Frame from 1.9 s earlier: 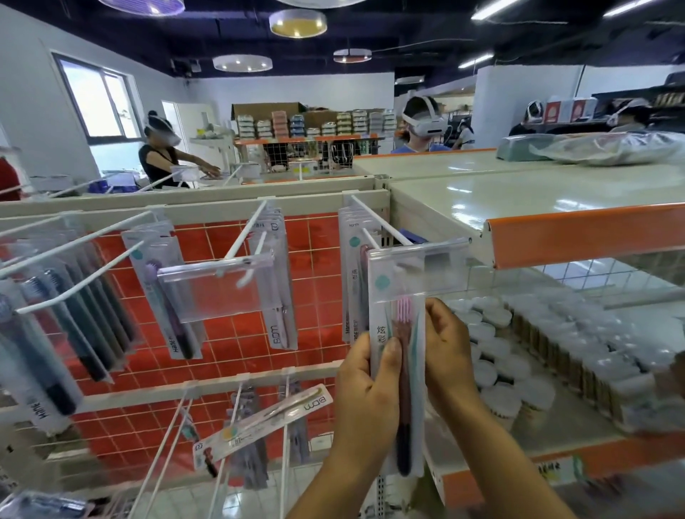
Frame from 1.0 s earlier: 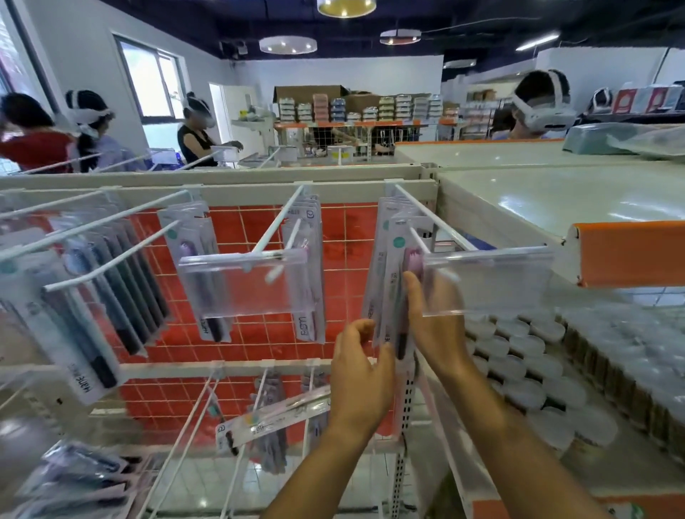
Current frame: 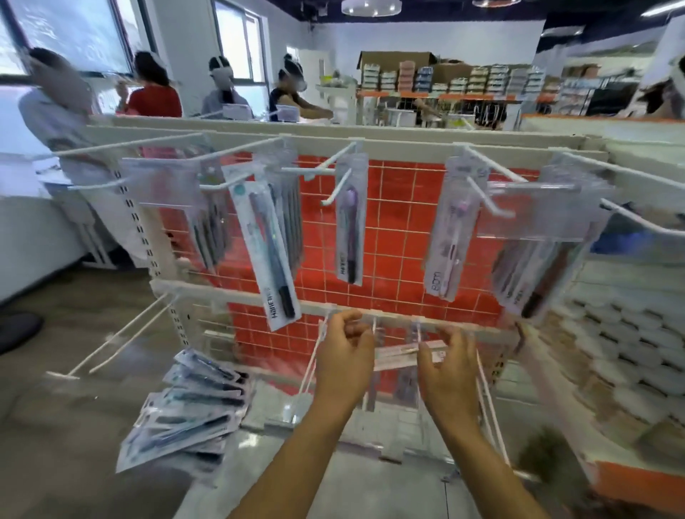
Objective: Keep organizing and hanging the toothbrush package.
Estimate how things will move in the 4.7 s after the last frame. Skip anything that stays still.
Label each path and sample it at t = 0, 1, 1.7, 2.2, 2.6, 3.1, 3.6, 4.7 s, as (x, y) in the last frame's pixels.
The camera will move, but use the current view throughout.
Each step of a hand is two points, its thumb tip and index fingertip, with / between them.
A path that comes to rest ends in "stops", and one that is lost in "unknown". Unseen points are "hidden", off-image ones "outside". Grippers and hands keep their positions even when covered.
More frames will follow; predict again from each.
blue toothbrush package: (177, 439) (177, 439) (177, 439) (205, 440) (195, 462) (201, 464) (198, 463) (218, 402)
green toothbrush package: (187, 412) (187, 412) (187, 412) (187, 412) (187, 412) (190, 408) (185, 406) (203, 368)
left hand: (369, 324)/(366, 310) (205, 333)/(208, 325) (181, 359)/(184, 354) (170, 434)/(170, 441) (174, 459)/(175, 457) (183, 442)/(180, 458) (174, 448)/(178, 447) (180, 377)/(191, 379)
right hand: (424, 339)/(434, 326) (217, 350)/(215, 346) (199, 381)/(201, 376) (181, 429)/(193, 403) (185, 424)/(210, 381) (187, 431)/(207, 406) (194, 423)/(196, 416) (210, 369)/(209, 367)

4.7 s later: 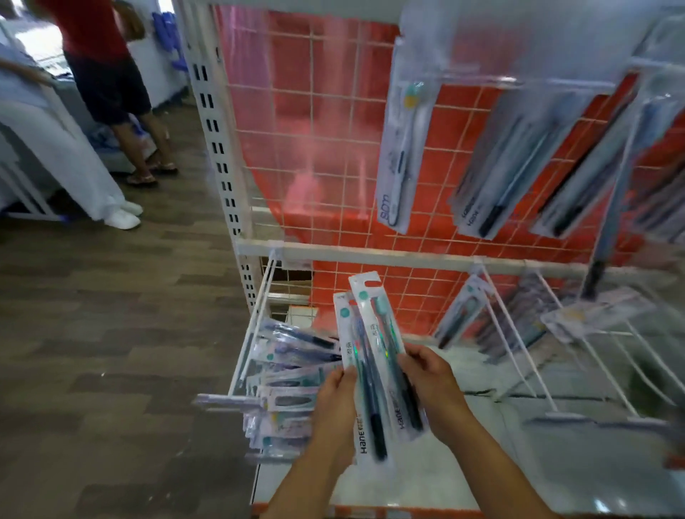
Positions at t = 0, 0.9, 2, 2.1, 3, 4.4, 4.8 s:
blue toothbrush package: (361, 380) (481, 345) outside outside (569, 197) (518, 165) (518, 165)
green toothbrush package: (387, 353) (595, 365) outside outside outside outside outside
left hand: (357, 367)/(365, 367) (504, 336)/(509, 327) outside outside (595, 189)/(603, 201) (585, 291)/(597, 293) outside
right hand: (396, 353)/(390, 350) (540, 352)/(540, 335) (676, 327)/(684, 306) (668, 326)/(684, 306) (638, 262)/(648, 246) (678, 277)/outside outside

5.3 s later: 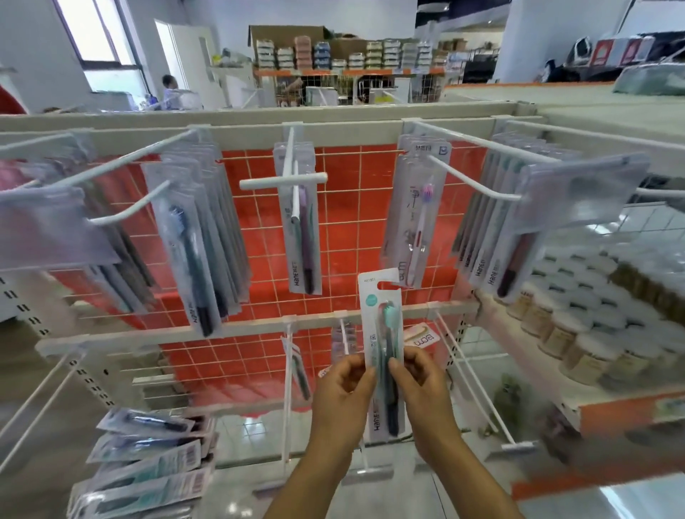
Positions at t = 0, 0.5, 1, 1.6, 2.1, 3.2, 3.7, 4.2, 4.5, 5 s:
green toothbrush package: (384, 355) (448, 377) (516, 369) (529, 378) (385, 424) (313, 508) (322, 516) (318, 488) (300, 508) (297, 490)
left hand: (376, 362)/(385, 355) (434, 395)/(441, 386) (493, 394)/(507, 389) (503, 401)/(512, 392) (373, 413)/(382, 406) (300, 510)/(300, 487) outside (313, 500)/(312, 500) (292, 511)/(296, 502) (286, 474)/(290, 471)
right hand: (387, 359)/(383, 356) (436, 391)/(434, 380) (501, 387)/(493, 378) (526, 394)/(502, 378) (398, 420)/(381, 417) (325, 512)/(313, 505) outside/(326, 508) (322, 487)/(315, 488) (307, 497)/(299, 498) (300, 472)/(294, 469)

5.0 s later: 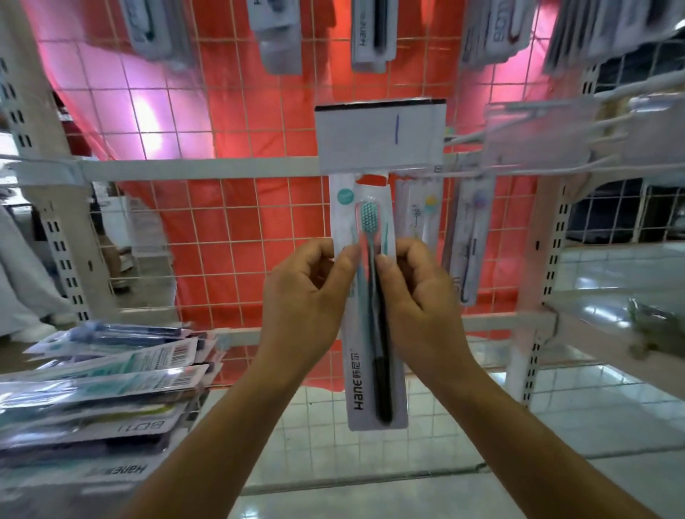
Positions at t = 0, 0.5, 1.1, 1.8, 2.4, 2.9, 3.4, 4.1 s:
green toothbrush package: (369, 300) (353, 259) (341, 246) stops
green toothbrush package: (102, 385) (102, 385) (102, 385) (102, 385) (93, 391) (84, 362) (55, 362) (160, 307)
white toothbrush package with yellow-green bristles: (94, 424) (94, 424) (94, 424) (94, 424) hidden hidden (30, 405) (107, 349)
left hand: (355, 241)/(358, 260) (349, 224)/(341, 260) (328, 256)/(306, 251) (146, 337)/(156, 330) (75, 401)/(74, 373) (51, 416)/(37, 377) (70, 405)/(85, 406) (120, 339)/(128, 333)
right hand: (378, 251)/(365, 256) (364, 232)/(356, 246) (353, 254)/(365, 259) (135, 377)/(153, 347) (62, 442)/(125, 393) (78, 412)/(128, 370) (87, 384)/(100, 363) (143, 335)/(140, 321)

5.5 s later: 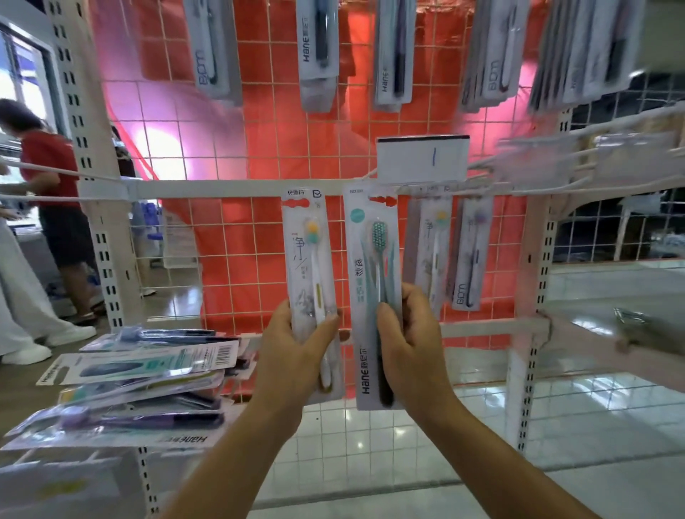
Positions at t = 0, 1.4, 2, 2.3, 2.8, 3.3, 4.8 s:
green toothbrush package: (376, 294) (413, 284) (420, 277) (413, 272) (404, 279) (392, 279) (374, 258)
white toothbrush package with yellow-green bristles: (312, 294) (347, 304) (358, 301) (352, 303) (352, 297) (349, 296) (457, 289)
left hand: (338, 312)/(328, 298) (373, 325)/(357, 306) (384, 322)/(369, 303) (378, 320)/(362, 303) (377, 316)/(362, 300) (375, 312)/(362, 300) (484, 320)/(472, 306)
right hand: (379, 299)/(375, 304) (410, 283)/(407, 287) (415, 279)/(419, 283) (412, 277)/(415, 281) (407, 275)/(402, 277) (394, 273)/(388, 278) (449, 264)/(456, 246)

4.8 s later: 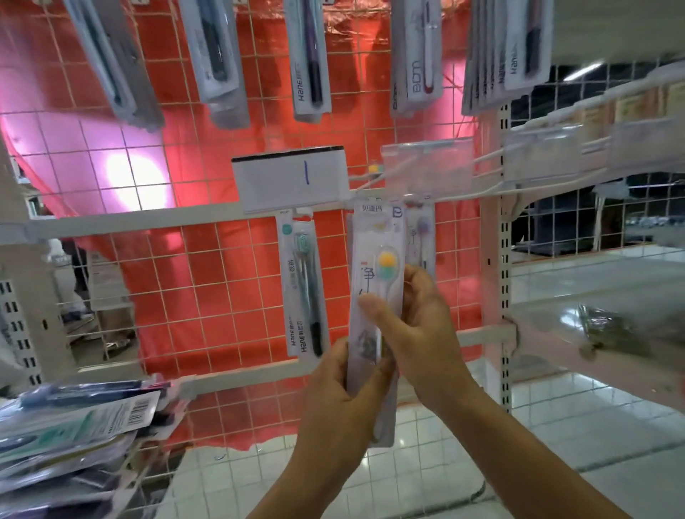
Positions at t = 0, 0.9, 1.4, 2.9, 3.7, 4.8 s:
white toothbrush package with yellow-green bristles: (377, 319) (421, 286) (411, 306) (377, 283) stops
left hand: (397, 358)/(391, 339) (422, 327)/(415, 321) (413, 344)/(413, 324) (335, 355)/(324, 334) (26, 460)/(54, 426) outside
right hand: (359, 293)/(368, 271) (416, 252)/(418, 239) (403, 264)/(404, 258) (384, 291)/(402, 292) (16, 488)/(24, 453) outside/(15, 453)

